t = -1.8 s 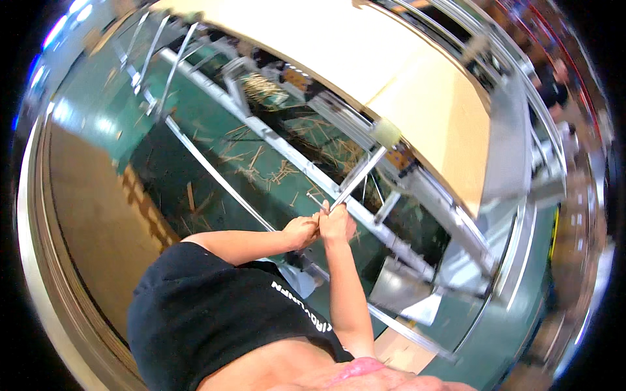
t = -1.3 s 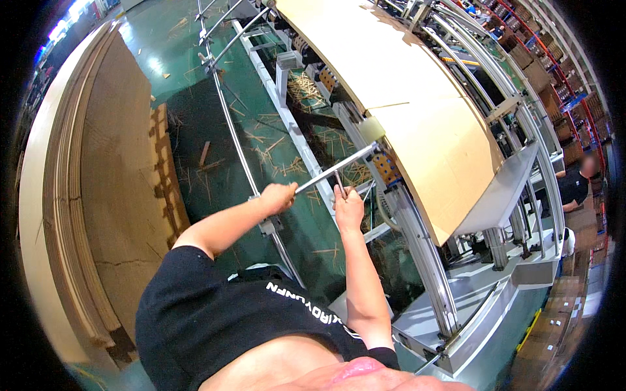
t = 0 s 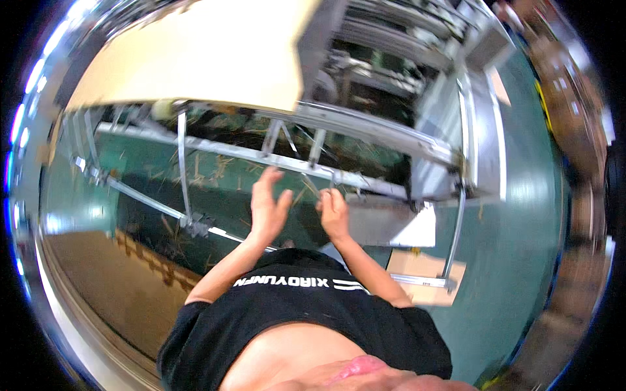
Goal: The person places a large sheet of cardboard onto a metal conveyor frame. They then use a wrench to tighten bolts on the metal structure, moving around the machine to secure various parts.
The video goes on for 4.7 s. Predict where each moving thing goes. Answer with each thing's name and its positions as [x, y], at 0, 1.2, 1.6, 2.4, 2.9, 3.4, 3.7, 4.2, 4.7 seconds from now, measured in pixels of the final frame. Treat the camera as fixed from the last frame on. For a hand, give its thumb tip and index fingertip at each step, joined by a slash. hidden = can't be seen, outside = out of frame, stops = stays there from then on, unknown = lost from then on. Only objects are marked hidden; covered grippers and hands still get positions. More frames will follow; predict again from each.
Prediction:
large silver hex key: hidden [251, 216] [255, 215] [272, 216] [271, 216] [262, 217] [245, 227] [161, 250] [117, 233]
small dark hex key: [314, 187] [469, 184] [469, 183] [457, 186] [451, 178] [457, 173] [371, 196] [210, 209] [128, 193]
left hand: [287, 194]/[281, 171] [259, 208]/[262, 214] [263, 206]/[266, 213] [276, 209]/[279, 215] [279, 209]/[281, 215] [269, 212]/[274, 215] [251, 219]/[258, 221] [162, 241]/[171, 242] [118, 227]/[124, 228]
right hand: [320, 195]/[318, 199] [471, 185]/[472, 184] [471, 185]/[473, 184] [464, 184]/[460, 189] [471, 181]/[468, 176] [472, 171]/[465, 169] [380, 184]/[375, 192] [216, 195]/[218, 201] [128, 194]/[131, 198]

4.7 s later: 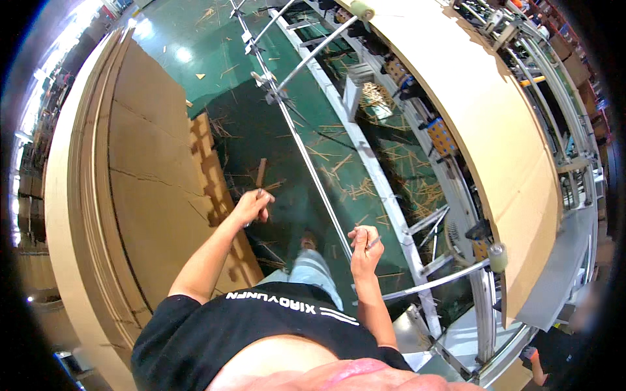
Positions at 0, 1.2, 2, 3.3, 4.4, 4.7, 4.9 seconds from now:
large silver hex key: [257, 198] [174, 55] [191, 10] outside stops
small dark hex key: [360, 224] [219, 12] outside outside outside outside outside
left hand: [268, 196]/[271, 202] [183, 45]/[185, 49] [196, 8]/[196, 11] outside stops
right hand: [361, 230]/[357, 232] [218, 10]/[219, 14] outside outside outside outside outside

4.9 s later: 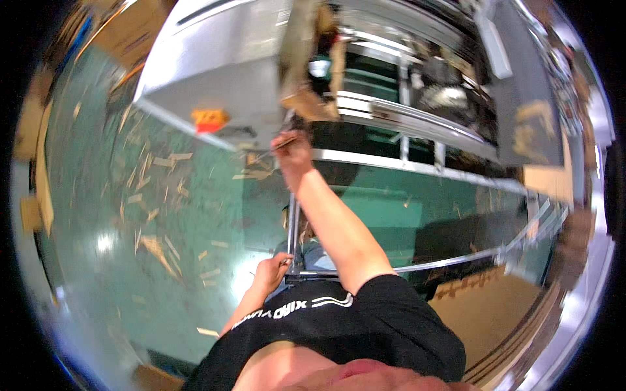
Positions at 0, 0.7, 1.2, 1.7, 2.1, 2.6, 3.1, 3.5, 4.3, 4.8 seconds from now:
large silver hex key: [256, 273] [253, 276] [260, 245] [261, 245] [259, 244] [261, 241] [259, 241] [262, 231] stops
small dark hex key: [285, 143] [313, 130] [291, 128] [291, 128] [285, 128] [281, 135] hidden hidden hidden hidden
left hand: [288, 264]/[290, 257] [284, 261]/[283, 256] [274, 252]/[275, 249] [268, 250]/[269, 247] [268, 246]/[269, 244] [271, 242]/[272, 241] [266, 241]/[268, 238] [267, 231]/[272, 232] [274, 228]/[277, 229] [279, 230]/[281, 228]
right hand: [296, 128]/[292, 133] [313, 131]/[318, 132] [298, 134]/[300, 133] [302, 139]/[299, 133] [296, 139]/[299, 131] [289, 143]/[288, 136] [292, 143]/[293, 138] [283, 145]/[285, 137] [287, 136]/[285, 134] [287, 133]/[284, 133]

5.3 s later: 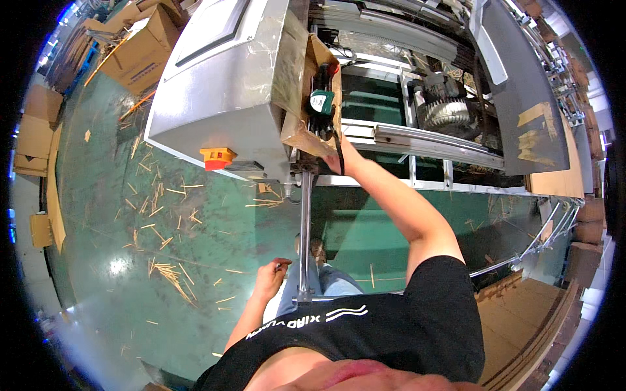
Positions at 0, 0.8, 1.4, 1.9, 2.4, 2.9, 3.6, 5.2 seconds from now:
large silver hex key: [277, 265] [296, 265] [512, 276] [527, 290] [511, 275] [517, 263] [514, 264] hidden
metal arm with pale green roller: [545, 225] [545, 225] [545, 225] [545, 225] [540, 234] [537, 232] [541, 233] [555, 217]
left hand: [285, 266]/[288, 263] [305, 261]/[308, 260] [517, 283]/[519, 266] [532, 233]/[529, 227] [552, 201]/[550, 201] [552, 191]/[549, 191] [555, 195]/[553, 196] [554, 201]/[553, 201]
right hand: [328, 147]/[323, 139] [343, 134]/[345, 133] [503, 286]/[499, 284] [529, 287]/[531, 279] [510, 277]/[506, 278] [520, 265]/[516, 265] [517, 264]/[512, 268] [524, 260]/[523, 259]

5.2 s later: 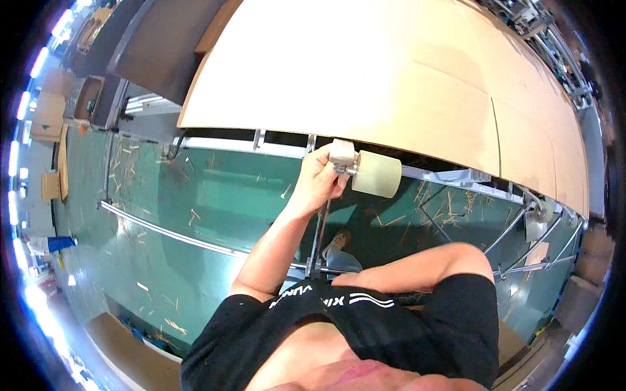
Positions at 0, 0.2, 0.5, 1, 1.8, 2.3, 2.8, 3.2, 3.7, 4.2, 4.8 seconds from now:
large silver hex key: hidden hidden hidden hidden hidden [342, 285] [332, 289] [330, 289] [331, 289] [328, 288] [329, 283]
metal arm with pale green roller: [327, 200] [324, 205] [326, 200] [328, 194] [334, 194] [330, 204] [328, 216] [326, 216] [325, 214] [322, 218] [342, 219]
left hand: [344, 156]/[354, 160] [343, 157]/[354, 161] [343, 153]/[352, 155] [343, 145]/[354, 153] [345, 136]/[340, 161] [341, 136]/[340, 157] [353, 132]/[349, 153] [355, 123]/[352, 137] [355, 124]/[355, 138] [349, 122]/[359, 129] [380, 87]/[383, 100]
right hand: [338, 285]/[339, 281] [361, 211]/[360, 197] [390, 146]/[388, 129] [398, 145]/[391, 132] [375, 208]/[378, 191] [358, 293]/[367, 278] [329, 292]/[347, 285] [325, 291]/[347, 287] [325, 291]/[348, 288] [322, 292]/[348, 289] [324, 287]/[326, 296]

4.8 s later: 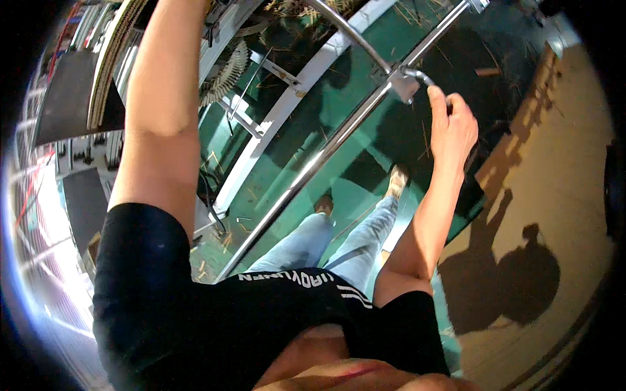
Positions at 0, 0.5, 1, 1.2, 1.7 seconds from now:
large silver hex key: [426, 81] [440, 80] [445, 85] [435, 94] [447, 104]
metal arm with pale green roller: [342, 24] outside outside outside outside
right hand: [427, 88]/[448, 109] [438, 91]/[448, 114] [441, 98]/[444, 125] [437, 109]/[440, 131] [443, 112]/[441, 138]

